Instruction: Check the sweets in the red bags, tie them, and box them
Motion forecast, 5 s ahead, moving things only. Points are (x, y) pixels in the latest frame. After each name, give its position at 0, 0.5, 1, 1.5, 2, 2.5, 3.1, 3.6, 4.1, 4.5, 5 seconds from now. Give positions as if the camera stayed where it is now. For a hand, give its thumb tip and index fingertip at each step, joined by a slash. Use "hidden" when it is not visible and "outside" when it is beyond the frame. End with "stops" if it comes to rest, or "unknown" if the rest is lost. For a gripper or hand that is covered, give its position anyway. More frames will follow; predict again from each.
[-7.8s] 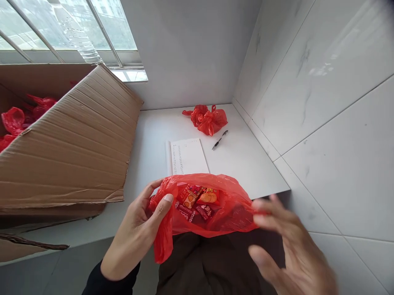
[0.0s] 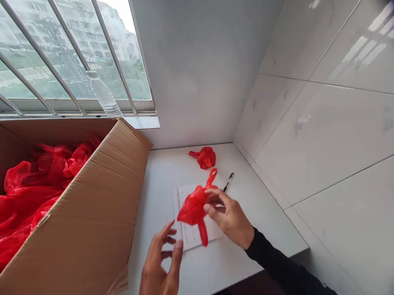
red plastic bag of sweets: (195, 206) (203, 238) (204, 244) (204, 243) (202, 258) (202, 261) (196, 282) (192, 277) (202, 283) (203, 293) outside
right hand: (212, 200)/(209, 192) (229, 227)/(226, 228) (230, 226)/(226, 227) (242, 216)/(243, 225) (224, 258)/(215, 265) (210, 256)/(201, 253) (204, 286)/(192, 274) (205, 259)/(199, 258) (235, 274)/(226, 286) (231, 284)/(212, 282) (229, 270)/(228, 274)

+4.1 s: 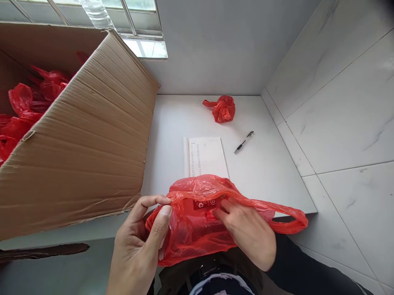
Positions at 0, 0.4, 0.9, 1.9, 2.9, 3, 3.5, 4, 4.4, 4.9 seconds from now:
red plastic bag of sweets: (200, 220) (200, 227) (203, 230) (201, 203) (200, 207) (198, 207) (199, 206) (208, 205) stops
red snack packet with flower print: hidden hidden hidden hidden hidden hidden hidden (218, 219) (211, 204) (214, 203)
left hand: (169, 206)/(166, 199) (168, 208)/(165, 202) (174, 206)/(171, 204) (178, 199)/(174, 183) (168, 209)/(172, 202) (168, 209)/(173, 202) (167, 208)/(172, 203) (203, 204)/(198, 204) (198, 199)/(196, 208) (199, 197)/(198, 202)
right hand: (232, 214)/(222, 221) (226, 221)/(209, 216) (227, 211)/(225, 213) (220, 186)/(210, 177) (209, 188)/(206, 179) (205, 190)/(203, 180) (203, 197)/(202, 191) (217, 190)/(206, 211) (222, 190)/(214, 195) (225, 186)/(229, 201)

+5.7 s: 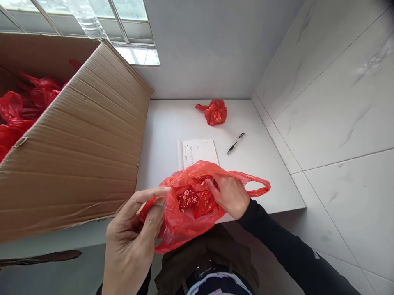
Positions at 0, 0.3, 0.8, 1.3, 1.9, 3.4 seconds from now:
red plastic bag of sweets: (192, 205) (196, 202) (196, 202) (197, 198) (196, 201) (198, 201)
left hand: (165, 201)/(167, 193) (178, 204)/(187, 196) (173, 205)/(180, 199) (174, 203)/(178, 197) (174, 199)/(179, 193) (180, 200)/(178, 192)
right hand: (209, 180)/(209, 184) (210, 185)/(208, 199) (222, 188)/(216, 182) (218, 184)/(217, 182) (215, 177)/(220, 192) (217, 179)/(213, 178)

